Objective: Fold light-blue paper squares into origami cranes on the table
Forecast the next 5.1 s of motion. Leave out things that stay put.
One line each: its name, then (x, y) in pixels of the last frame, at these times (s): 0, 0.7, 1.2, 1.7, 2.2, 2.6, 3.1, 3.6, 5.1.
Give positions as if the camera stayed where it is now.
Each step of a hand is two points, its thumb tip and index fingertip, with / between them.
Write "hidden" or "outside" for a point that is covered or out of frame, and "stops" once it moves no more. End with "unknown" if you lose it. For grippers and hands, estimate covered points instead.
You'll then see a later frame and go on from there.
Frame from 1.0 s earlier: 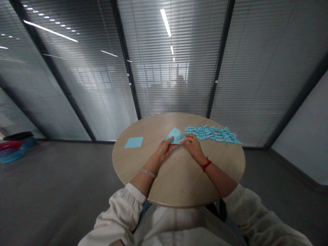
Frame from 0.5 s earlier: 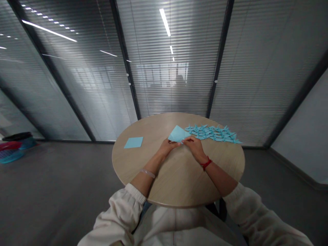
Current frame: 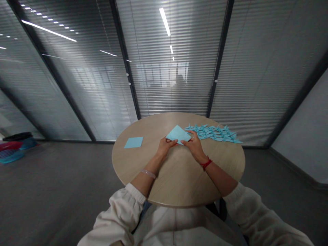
left hand: (179, 141)/(176, 140) (179, 141)/(178, 139) (174, 136)/(174, 138) (171, 134)/(173, 137) (170, 135)/(172, 134) (169, 135)/(171, 136) (177, 138)/(176, 142) (179, 140)/(176, 145) (184, 145)/(183, 151)
right hand: (182, 141)/(187, 132) (181, 142)/(181, 143) stops

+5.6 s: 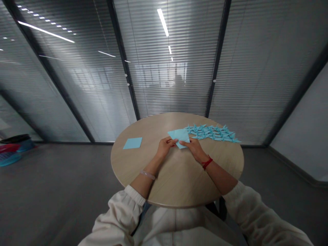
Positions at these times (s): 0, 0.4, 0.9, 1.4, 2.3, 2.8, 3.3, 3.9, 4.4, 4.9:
partly folded light-blue origami paper: (180, 137) (180, 138) (178, 140) (177, 140) (178, 147) (175, 146) (176, 148) (176, 149) (175, 150) (174, 151)
left hand: (179, 140)/(176, 143) (173, 136)/(173, 140) (168, 133)/(170, 138) (173, 137)/(174, 141) (175, 139)/(175, 143) (173, 136)/(174, 141) (176, 139)/(173, 142) stops
right hand: (181, 142)/(180, 142) (180, 143)/(180, 144) (179, 145)/(179, 146) (178, 145)/(177, 143) (182, 142)/(178, 141) (180, 145)/(174, 143) (179, 142)/(177, 140) (178, 145)/(178, 146) (177, 147)/(178, 147) (176, 150)/(177, 151)

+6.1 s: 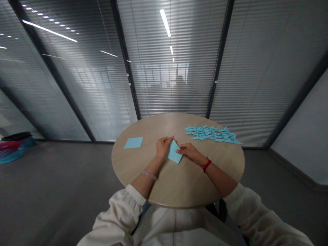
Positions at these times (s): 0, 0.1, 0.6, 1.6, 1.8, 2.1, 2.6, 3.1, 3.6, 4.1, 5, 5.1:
partly folded light-blue origami paper: (174, 152) (174, 153) (174, 154) (174, 153) (174, 153) (174, 153) (174, 153) (176, 152) (176, 152) (174, 149) (174, 147) (177, 146)
left hand: (174, 137)/(174, 141) (173, 136)/(173, 142) (171, 136)/(170, 144) (176, 138)/(173, 143) (175, 138)/(173, 143) (175, 138)/(173, 141) (173, 137)/(172, 142) (179, 142)/(173, 146) (179, 142)/(173, 145) (176, 139)/(172, 143) (176, 139)/(170, 134) (176, 139)/(170, 132)
right hand: (176, 152)/(177, 153) (175, 153)/(176, 153) (175, 153)/(176, 154) (176, 152)/(176, 153) (176, 152)/(176, 153) (176, 152)/(177, 154) (175, 152)/(177, 154) (177, 148)/(179, 153) (177, 147)/(179, 152) (177, 147)/(178, 151) (180, 145)/(180, 148) (181, 144)/(180, 147)

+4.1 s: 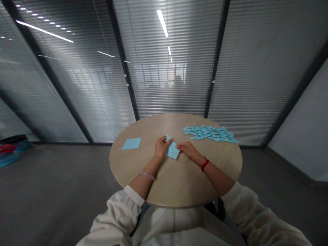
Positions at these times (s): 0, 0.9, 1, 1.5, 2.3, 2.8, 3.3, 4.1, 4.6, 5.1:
partly folded light-blue origami paper: (173, 149) (173, 147) (175, 146) (178, 146) (180, 150) (174, 145) (173, 139) (176, 137) stops
left hand: (175, 139)/(171, 144) (174, 139)/(169, 134) (174, 139)/(169, 132) (176, 140)/(175, 138) (181, 151)/(177, 150) (175, 144)/(173, 147) unknown
right hand: (176, 147)/(177, 151) (178, 145)/(179, 148) (180, 144)/(179, 147) (181, 144)/(178, 140) (178, 144)/(178, 144) (178, 150)/(172, 149) (175, 151)/(171, 149) (178, 143)/(179, 146) (179, 142)/(180, 145) (178, 144)/(181, 137)

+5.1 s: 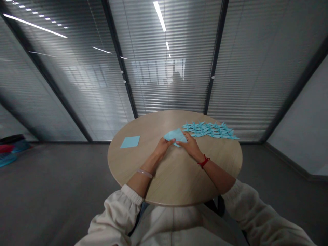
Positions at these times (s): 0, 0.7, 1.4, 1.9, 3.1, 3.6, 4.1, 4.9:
left hand: (177, 140)/(177, 138) (177, 141)/(174, 140) (173, 136)/(170, 138) (169, 134)/(169, 136) (171, 134)/(170, 138) (175, 137)/(173, 141) (177, 139)/(173, 145) (179, 141)/(177, 147)
right hand: (177, 141)/(180, 135) (178, 142)/(179, 143) stops

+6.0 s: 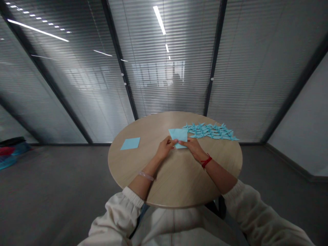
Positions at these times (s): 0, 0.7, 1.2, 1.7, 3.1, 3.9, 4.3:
partly folded light-blue origami paper: (179, 137) (177, 145) (174, 145) (175, 145) (175, 148) stops
left hand: (178, 141)/(176, 142) (174, 138)/(174, 143) (171, 135)/(173, 137) (173, 137)/(173, 139) (176, 139)/(175, 137) (176, 138)/(175, 140) (174, 137)/(174, 141)
right hand: (179, 142)/(178, 142) (181, 139)/(179, 138) (180, 141)/(174, 140) (180, 139)/(176, 136) (176, 144)/(176, 146) (174, 148)/(176, 148) (174, 149)/(175, 149)

